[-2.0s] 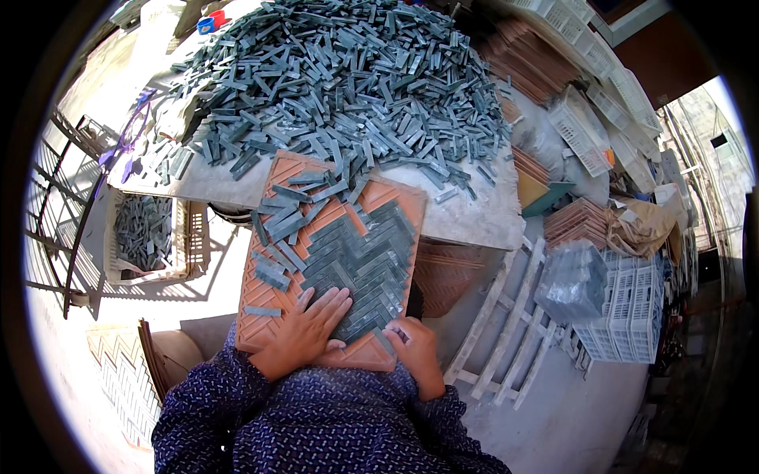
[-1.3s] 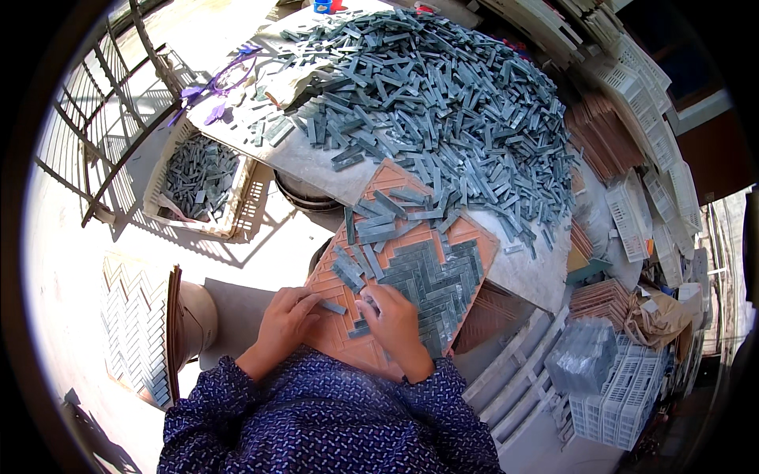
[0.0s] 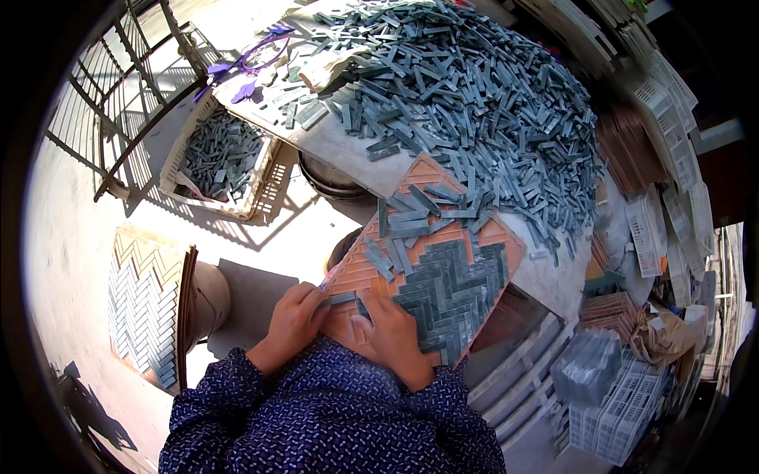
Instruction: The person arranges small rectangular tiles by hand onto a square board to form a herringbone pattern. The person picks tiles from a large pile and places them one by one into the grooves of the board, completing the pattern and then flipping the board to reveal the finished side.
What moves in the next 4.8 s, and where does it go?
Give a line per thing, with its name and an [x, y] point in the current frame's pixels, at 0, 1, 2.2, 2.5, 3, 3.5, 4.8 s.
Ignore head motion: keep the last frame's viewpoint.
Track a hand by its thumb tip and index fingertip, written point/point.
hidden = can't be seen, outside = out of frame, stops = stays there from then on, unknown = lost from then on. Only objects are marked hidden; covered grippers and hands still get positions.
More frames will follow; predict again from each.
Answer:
gray-green rectangular tile: [379, 265] [391, 299] [371, 311] stops
gray-green rectangular tile: [378, 252] [378, 252] [378, 252] [382, 258] [351, 280] [349, 287] [349, 287]
gray-green rectangular tile: [393, 255] [393, 255] [393, 255] [393, 255] [393, 255] [393, 255] [375, 295]
left hand: [324, 309]/[325, 299] [323, 302]/[336, 289] [344, 276]/[347, 265] [367, 258]/[376, 242] [335, 285]/[338, 277] [331, 285]/[336, 280] [363, 309]/[373, 305]
right hand: [355, 322]/[364, 292] [382, 293]/[389, 279] [372, 312]/[368, 285] [385, 309]/[390, 288] [397, 312]/[400, 295] [401, 310]/[404, 295] [378, 293]/[380, 278]

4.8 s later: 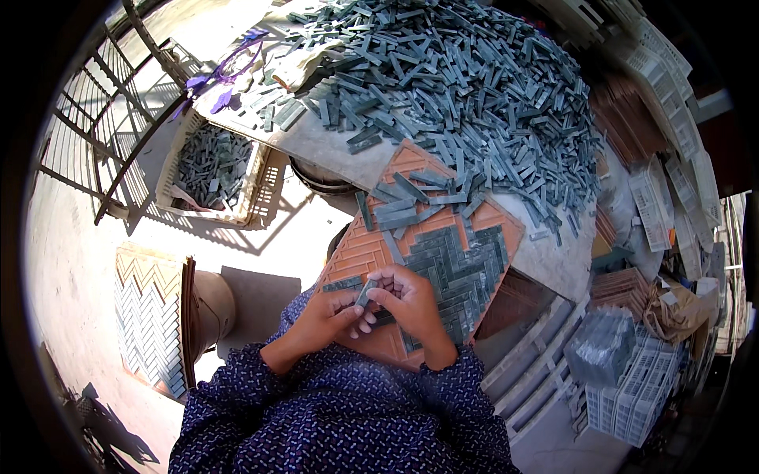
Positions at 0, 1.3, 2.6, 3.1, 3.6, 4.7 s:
gray-green rectangular tile: [366, 292] [347, 273] [331, 266] [342, 274] [352, 273] [352, 273]
gray-green rectangular tile: [393, 248] [393, 248] [393, 248] [393, 248] [389, 243] [379, 261]
left hand: [357, 306]/[368, 300] [333, 275]/[340, 266] [322, 273]/[323, 259] [321, 283]/[326, 272] [327, 277]/[335, 270] [334, 276]/[337, 271]
right hand: [370, 288]/[371, 273] [364, 272]/[363, 263] [385, 293]/[391, 290] [398, 291]/[404, 290] [390, 254]/[395, 243] [377, 268]/[376, 257]

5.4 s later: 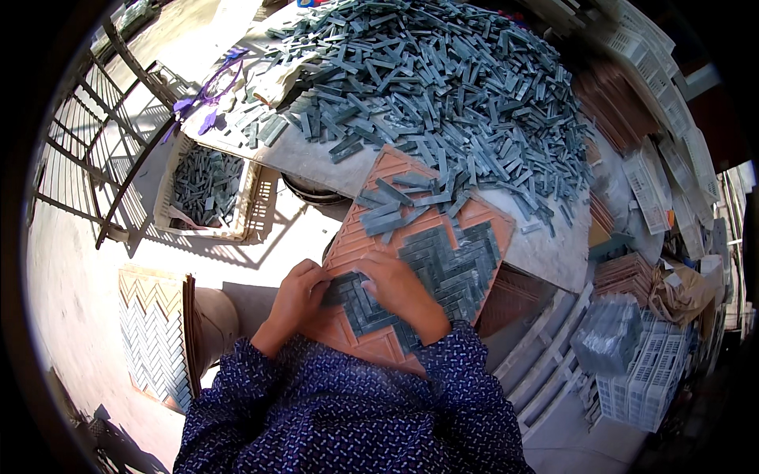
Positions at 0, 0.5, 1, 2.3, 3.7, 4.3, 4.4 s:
gray-green rectangular tile: [384, 228] [384, 228] [369, 242] [351, 266] hidden hidden hidden
gray-green rectangular tile: hidden hidden [385, 230] [385, 230] [394, 225] [375, 266] [376, 269]
left hand: [325, 284]/[328, 279] [355, 252]/[355, 240] [339, 250]/[340, 239] [316, 276]/[321, 266] [365, 247]/[362, 233] [333, 265]/[336, 258] [334, 264]/[336, 257]
right hand: [363, 285]/[358, 269] [376, 288]/[387, 272] [402, 307]/[409, 296] [363, 279]/[363, 262] [383, 256]/[383, 239] [377, 265]/[369, 246] [377, 266]/[370, 246]

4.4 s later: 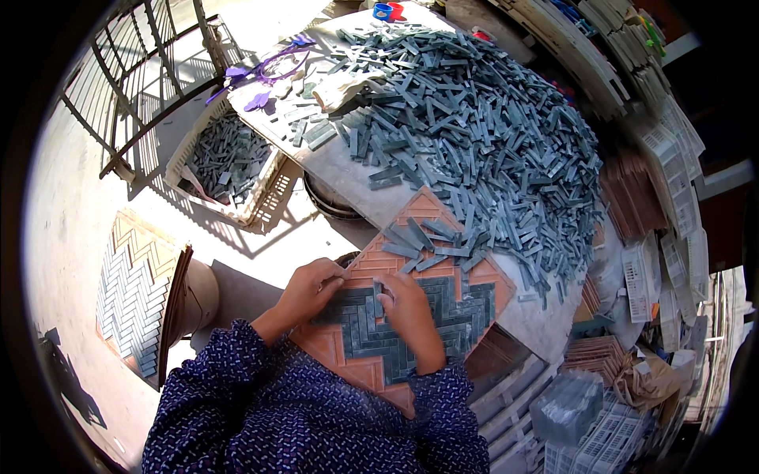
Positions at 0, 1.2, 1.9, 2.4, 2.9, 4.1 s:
gray-green rectangular tile: [401, 251] [355, 275] [359, 283] [364, 281] [364, 281] hidden
gray-green rectangular tile: hidden [411, 264] [411, 264] [405, 268] [415, 258] [385, 296]
right hand: [380, 296]/[379, 276] [377, 311]/[378, 303] [375, 290]/[373, 279] [414, 266]/[421, 261] [404, 264]/[422, 242] [386, 289]/[386, 275]

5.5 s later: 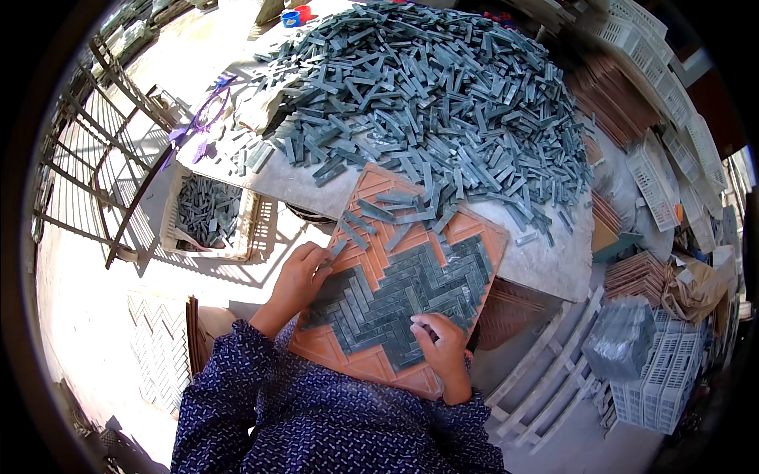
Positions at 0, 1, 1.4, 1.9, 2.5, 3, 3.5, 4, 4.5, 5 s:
gray-green rectangular tile: [353, 236] [353, 236] [356, 240] [340, 256] [359, 251] [359, 251] [359, 251] [359, 251] hidden hidden
gray-green rectangular tile: [359, 223] [359, 223] [359, 223] [359, 223] [362, 225] [325, 258] [343, 239] [351, 243] stops
gray-green rectangular tile: [376, 211] [376, 211] [376, 211] [376, 211] [376, 211] [376, 211] [376, 211] [376, 211] [377, 212] [342, 258]
left hand: [327, 270]/[327, 260] [326, 270]/[330, 264] [343, 239]/[349, 225] [325, 266]/[327, 254] [346, 227]/[354, 215] [315, 269]/[314, 257] [333, 247]/[334, 235] [336, 249]/[340, 239] [360, 207]/[362, 199] [319, 266]/[319, 263]
right hand: [413, 326]/[415, 317] [410, 330]/[413, 320] [415, 331]/[418, 321] [413, 331]/[416, 321] [417, 332]/[419, 322] [417, 331]/[419, 321] [417, 333]/[420, 323] [417, 333]/[419, 323] [415, 332]/[418, 321] [369, 254]/[370, 246]

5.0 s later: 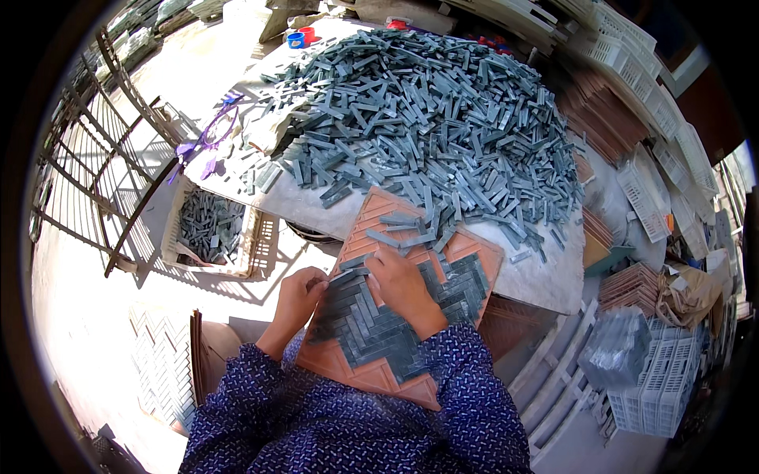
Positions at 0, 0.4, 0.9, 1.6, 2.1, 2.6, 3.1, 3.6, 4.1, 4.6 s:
gray-green rectangular tile: [346, 276] hidden hidden [373, 274] [360, 262] [369, 260] [362, 263] stops
gray-green rectangular tile: hidden [387, 293] [399, 311] [400, 320] [382, 293] [379, 284] hidden hidden hidden hidden
left hand: [324, 284]/[324, 280] [338, 280]/[338, 273] [350, 275]/[349, 268] [369, 280]/[370, 282] [346, 276]/[347, 269] [358, 288]/[360, 264] [378, 330]/[381, 293] [379, 329]/[382, 294] [385, 328]/[387, 292] [385, 325]/[389, 293]
right hand: [372, 272]/[373, 265] [389, 304]/[395, 293] [404, 326]/[410, 315] [403, 328]/[409, 315] [383, 303]/[390, 291] [380, 297]/[388, 291] [428, 250]/[428, 234] [391, 279]/[394, 273] [422, 261]/[416, 250] [399, 268]/[402, 256]

